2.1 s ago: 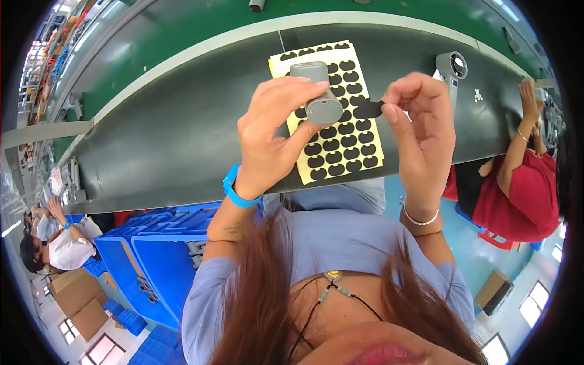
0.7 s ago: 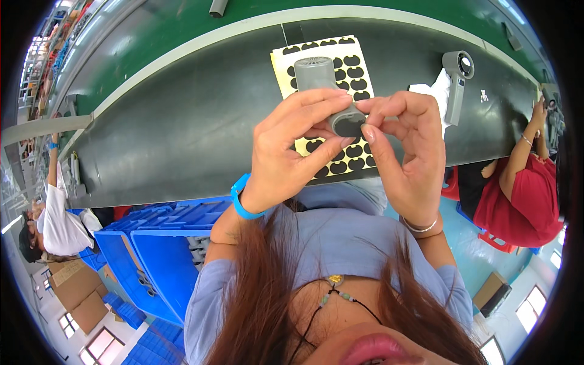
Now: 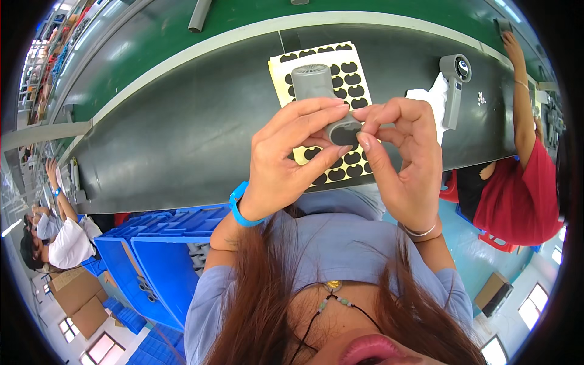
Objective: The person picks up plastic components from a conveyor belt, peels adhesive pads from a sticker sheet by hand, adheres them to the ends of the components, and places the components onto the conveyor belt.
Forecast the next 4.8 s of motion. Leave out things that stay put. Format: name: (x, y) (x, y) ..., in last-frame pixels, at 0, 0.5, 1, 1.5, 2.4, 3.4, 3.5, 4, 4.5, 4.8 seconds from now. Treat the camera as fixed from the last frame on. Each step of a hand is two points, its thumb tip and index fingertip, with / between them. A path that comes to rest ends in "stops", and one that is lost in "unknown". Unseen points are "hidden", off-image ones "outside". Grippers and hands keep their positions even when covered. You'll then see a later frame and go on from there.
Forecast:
gray plastic fan housing: (323, 97) (322, 99) (329, 103) (324, 108) (298, 5) outside stops
gray plastic fan housing: (299, 2) (299, 2) (299, 2) (299, 2) (299, 2) (198, 13) (217, 25) (308, 78) (325, 89) (328, 92)
black oval adhesive pad: (345, 135) (343, 138) (346, 136) (347, 139) (323, 39) hidden hidden hidden hidden hidden
black oval adhesive pad: (349, 68) (349, 68) (349, 68) (349, 68) (349, 68) (349, 68) (347, 69) (362, 66) (361, 137) (365, 144)
left hand: (339, 152)/(345, 108) (338, 152)/(343, 109) (342, 152)/(344, 110) (342, 156)/(348, 116) (285, 100)/(284, 81) (163, 9)/(155, 0) (184, 21)/(171, 0) (315, 96)/(308, 56) (334, 135)/(346, 99) (343, 142)/(353, 101)
right hand: (365, 137)/(376, 115) (364, 139)/(375, 113) (369, 138)/(376, 104) (370, 141)/(375, 110) (329, 36)/(299, 9) (356, 76)/(361, 65) (355, 75)/(361, 67) (372, 70)/(374, 66) (374, 121)/(388, 94) (375, 124)/(388, 98)

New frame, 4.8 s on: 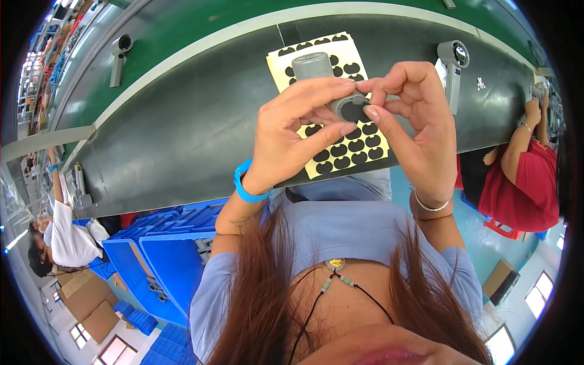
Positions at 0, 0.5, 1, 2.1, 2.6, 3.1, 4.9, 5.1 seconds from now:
gray plastic fan housing: (324, 78) (324, 75) (320, 75) (326, 77) (327, 79) (309, 80) hidden hidden
black oval adhesive pad: (354, 111) (352, 107) (346, 107) (355, 107) (359, 113) (316, 111) hidden hidden
left hand: (342, 128)/(350, 86) (343, 127)/(350, 86) (340, 123)/(347, 86) (338, 117)/(345, 88) (344, 120)/(350, 91) (321, 111)/(327, 84) (341, 114)/(329, 67) (340, 115)/(323, 62)
right hand: (373, 107)/(384, 81) (371, 108)/(382, 81) (369, 108)/(379, 82) (372, 108)/(374, 82) (377, 110)/(380, 80) (365, 81)/(363, 49) (344, 66)/(348, 62) (347, 58)/(348, 56)

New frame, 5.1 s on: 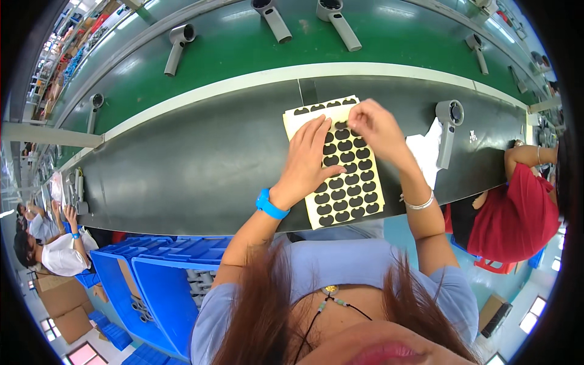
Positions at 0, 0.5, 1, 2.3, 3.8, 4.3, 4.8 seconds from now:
gray plastic fan housing: (340, 25) (324, 13) (363, 146) (409, 197) (411, 184) (407, 183) (399, 190)
black oval adhesive pad: (350, 121) (355, 121) (365, 121) (390, 193) (392, 185) (388, 183) (382, 187)
left hand: (341, 171)/(331, 122) (343, 171)/(334, 124) (338, 157)/(328, 115) (361, 188)/(364, 154) (361, 182)/(365, 151) (360, 183)/(363, 150) (357, 185)/(359, 152)
right hand: (353, 118)/(354, 116) (345, 30)/(364, 9) (355, 146)/(372, 118) (385, 177)/(405, 150) (385, 173)/(409, 145) (383, 172)/(408, 146) (380, 175)/(405, 148)

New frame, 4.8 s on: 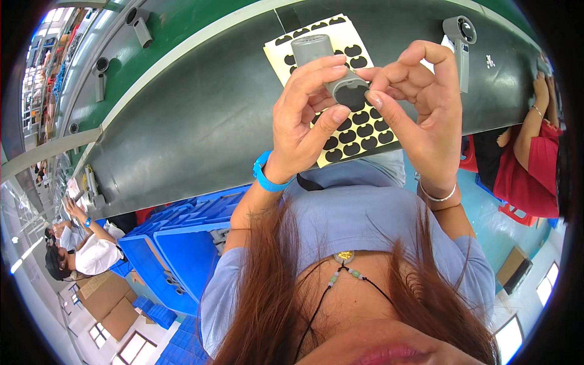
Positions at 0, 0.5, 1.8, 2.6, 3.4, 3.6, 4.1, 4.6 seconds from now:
gray plastic fan housing: (323, 61) (322, 62) (324, 62) (318, 65) (301, 54) (302, 53) (319, 66) outside
black oval adhesive pad: (351, 95) (348, 96) (350, 95) (333, 91) (304, 61) (311, 58) (339, 80) outside
left hand: (348, 111)/(342, 69) (345, 110)/(339, 71) (344, 99)/(342, 74) (322, 92)/(326, 69) (219, 60)/(252, 40) (124, 151)/(156, 106) (128, 270)/(119, 241) (99, 317)/(71, 290)
right hand: (374, 95)/(401, 56) (372, 96)/(399, 56) (376, 89)/(393, 57) (346, 95)/(352, 49) (298, 101)/(288, 50) (300, 95)/(285, 52) (312, 101)/(299, 67) outside

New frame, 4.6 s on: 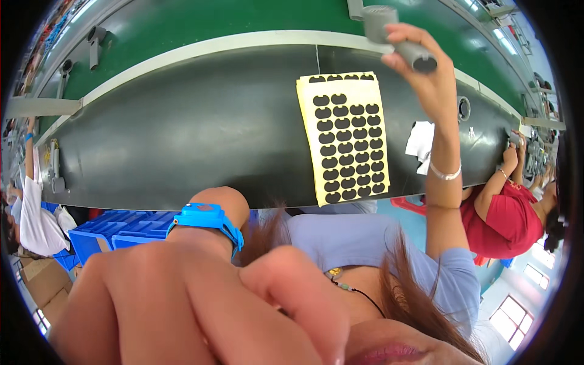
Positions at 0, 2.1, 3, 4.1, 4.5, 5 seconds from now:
gray plastic fan housing: (400, 41) outside stops
gray plastic fan housing: (355, 9) (355, 9) outside (318, 134) (307, 128) (322, 134)
black oval adhesive pad: (424, 65) (347, 1) hidden hidden hidden hidden
black oval adhesive pad: (339, 99) (339, 99) (339, 99) (339, 99) (339, 99) (375, 116)
left hand: outside (90, 352)/(87, 342) (163, 247)/(62, 249) (316, 138)/(306, 122) (313, 139)/(305, 126) (337, 162)/(320, 125)
right hand: (390, 56)/(394, 40) outside outside (352, 100)/(354, 91) (341, 97)/(346, 93) (382, 111)/(383, 109)

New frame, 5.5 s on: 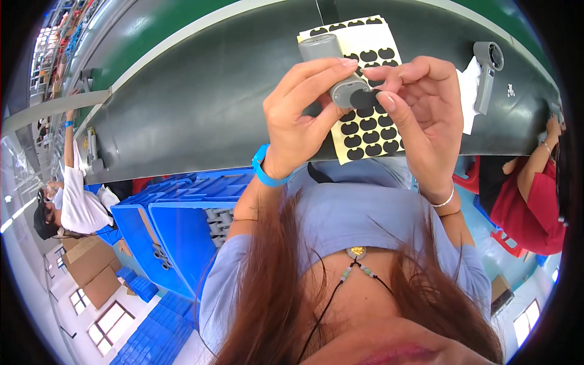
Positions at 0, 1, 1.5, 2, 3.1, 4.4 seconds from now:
gray plastic fan housing: (333, 68) (335, 67) (334, 68) (336, 68) (331, 66) outside
black oval adhesive pad: (364, 99) (358, 102) (357, 102) (360, 101) (351, 99) hidden
left hand: (347, 100)/(355, 70) (354, 119)/(354, 72) (353, 116)/(352, 73) unknown
right hand: (385, 96)/(404, 72) (378, 99)/(397, 74) (377, 100)/(397, 78) (377, 100)/(399, 76) (386, 85)/(403, 56) outside

